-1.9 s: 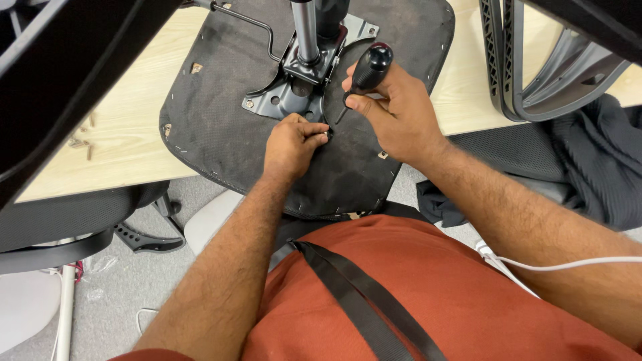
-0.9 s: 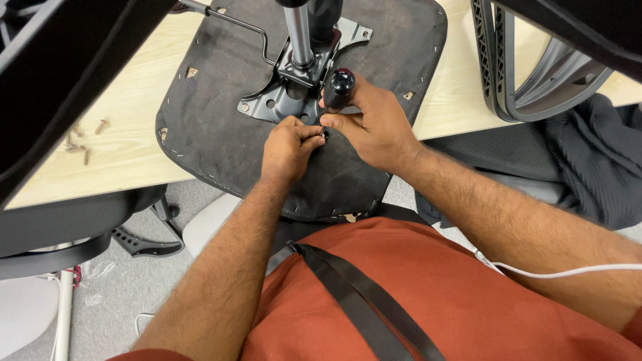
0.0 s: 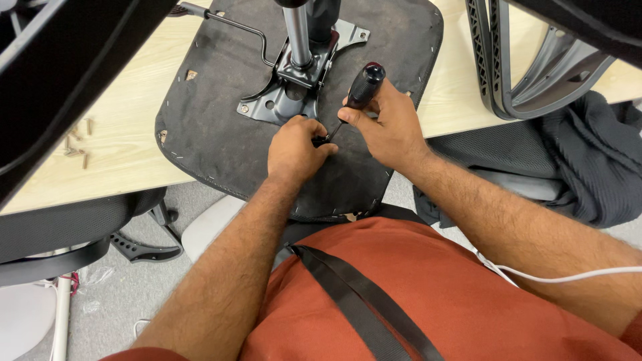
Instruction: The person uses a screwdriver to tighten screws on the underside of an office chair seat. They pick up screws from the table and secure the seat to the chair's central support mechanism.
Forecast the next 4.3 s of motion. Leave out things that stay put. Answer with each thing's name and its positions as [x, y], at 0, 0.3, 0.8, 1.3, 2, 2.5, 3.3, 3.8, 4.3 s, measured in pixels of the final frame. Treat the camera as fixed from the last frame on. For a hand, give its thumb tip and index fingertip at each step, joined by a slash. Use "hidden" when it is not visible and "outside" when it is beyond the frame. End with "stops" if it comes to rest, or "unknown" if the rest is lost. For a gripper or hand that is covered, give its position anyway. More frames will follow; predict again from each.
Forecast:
black-handled screwdriver: [358, 97] [368, 91] [378, 85] [359, 94] [356, 98] [351, 102] [322, 96] [322, 117] [338, 112]
left hand: [333, 150]/[322, 137] [328, 138]/[320, 139] [315, 133]/[308, 138] [313, 133]/[317, 135] [319, 134]/[323, 135] [317, 134]/[321, 133] [328, 143]/[318, 138] [326, 139]/[319, 131] [323, 150]/[326, 133]
right hand: [341, 112]/[354, 99] [350, 103]/[361, 92] [362, 92]/[370, 83] [341, 110]/[351, 97] [338, 112]/[347, 98] [334, 120]/[342, 103] [311, 125]/[326, 103] [321, 138]/[308, 123] [318, 139]/[340, 128]

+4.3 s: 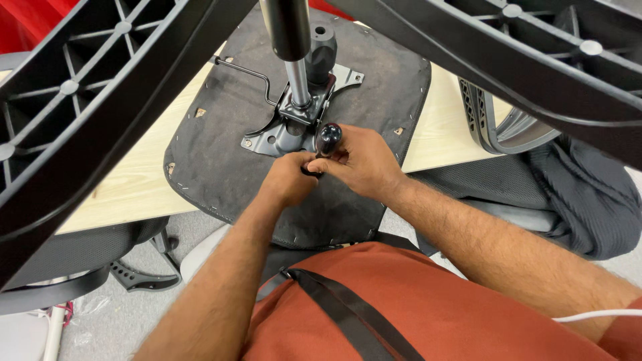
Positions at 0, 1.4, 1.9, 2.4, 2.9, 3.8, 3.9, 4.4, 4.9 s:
black-handled screwdriver: [327, 142] [317, 145] [314, 142] [313, 138] [308, 140] [315, 141] [316, 140] stops
left hand: [316, 175]/[319, 159] [339, 150]/[318, 130] [319, 142]/[325, 117] [320, 146]/[313, 120] [328, 144]/[322, 119] [335, 149]/[331, 122] [335, 147]/[335, 121] [321, 146]/[315, 126] [321, 171]/[308, 147]
right hand: [309, 168]/[329, 157] [314, 171]/[316, 154] [309, 165]/[306, 155] [305, 168]/[306, 145] [307, 165]/[310, 157] [313, 165]/[315, 155] [312, 164]/[314, 145] [317, 159]/[303, 106] [298, 151]/[291, 115]

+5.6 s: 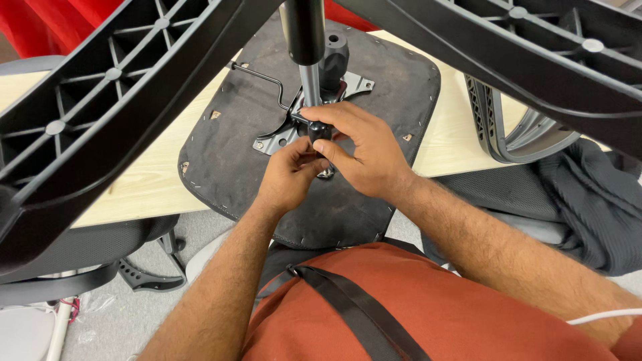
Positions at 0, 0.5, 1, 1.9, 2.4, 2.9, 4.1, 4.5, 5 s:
left hand: [326, 163]/[327, 151] [331, 159]/[324, 149] [328, 160]/[329, 146] [328, 161]/[329, 153] [333, 164]/[323, 144] [328, 162]/[329, 148] [327, 159]/[331, 143] [329, 160]/[323, 145] [329, 154]/[331, 139]
right hand: [320, 145]/[306, 112] [307, 158]/[326, 126] [322, 144]/[310, 112] [321, 153]/[318, 101] [317, 151]/[313, 120] [313, 160]/[316, 111] [324, 149]/[308, 114] [312, 159]/[320, 128] [323, 149]/[311, 110]

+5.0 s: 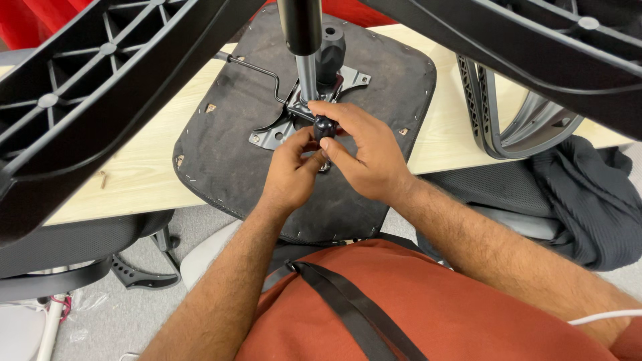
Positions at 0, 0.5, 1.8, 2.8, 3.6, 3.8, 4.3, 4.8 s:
left hand: [328, 150]/[331, 135] [330, 159]/[323, 141] [327, 155]/[325, 127] [326, 156]/[322, 132] [343, 143]/[328, 126] [333, 136]/[328, 114] [346, 142]/[328, 121] [328, 135]/[332, 108]
right hand: [322, 144]/[310, 105] [310, 150]/[323, 122] [321, 148]/[308, 110] [325, 161]/[314, 138] [318, 168]/[322, 136] [319, 166]/[316, 132] [321, 162]/[324, 140] [321, 161]/[316, 141]

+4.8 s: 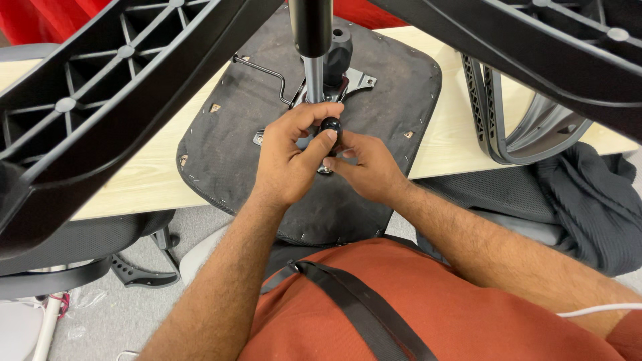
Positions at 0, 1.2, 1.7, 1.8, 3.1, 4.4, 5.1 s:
left hand: [335, 134]/[339, 108] [346, 139]/[335, 117] [335, 133]/[343, 106] [338, 135]/[342, 107] [339, 132]/[331, 113] [346, 146]/[332, 110] [351, 140]/[347, 106]

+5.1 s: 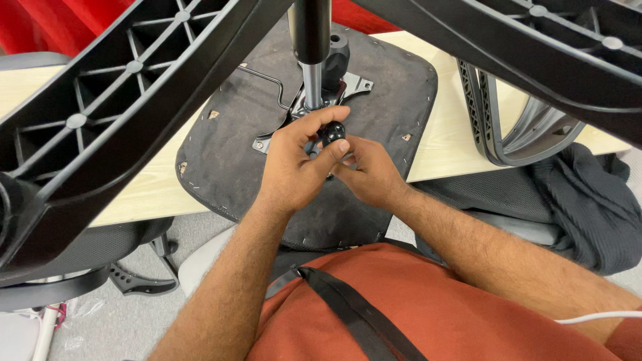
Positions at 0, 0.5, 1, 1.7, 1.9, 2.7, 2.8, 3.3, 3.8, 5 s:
left hand: [351, 145]/[346, 112] [336, 140]/[334, 113] [344, 145]/[331, 122] [350, 147]/[328, 113] [343, 142]/[330, 118] [341, 138]/[334, 120] [339, 136]/[335, 115] [350, 146]/[327, 129] [344, 146]/[337, 116] [346, 149]/[336, 120]
right hand: [329, 163]/[323, 145] [325, 167]/[326, 139] [326, 161]/[332, 150] [328, 161]/[330, 151] [325, 166]/[335, 155] [323, 171]/[328, 147] [325, 171]/[327, 146] [321, 167]/[333, 157] [324, 165]/[324, 154] [321, 166]/[330, 151]

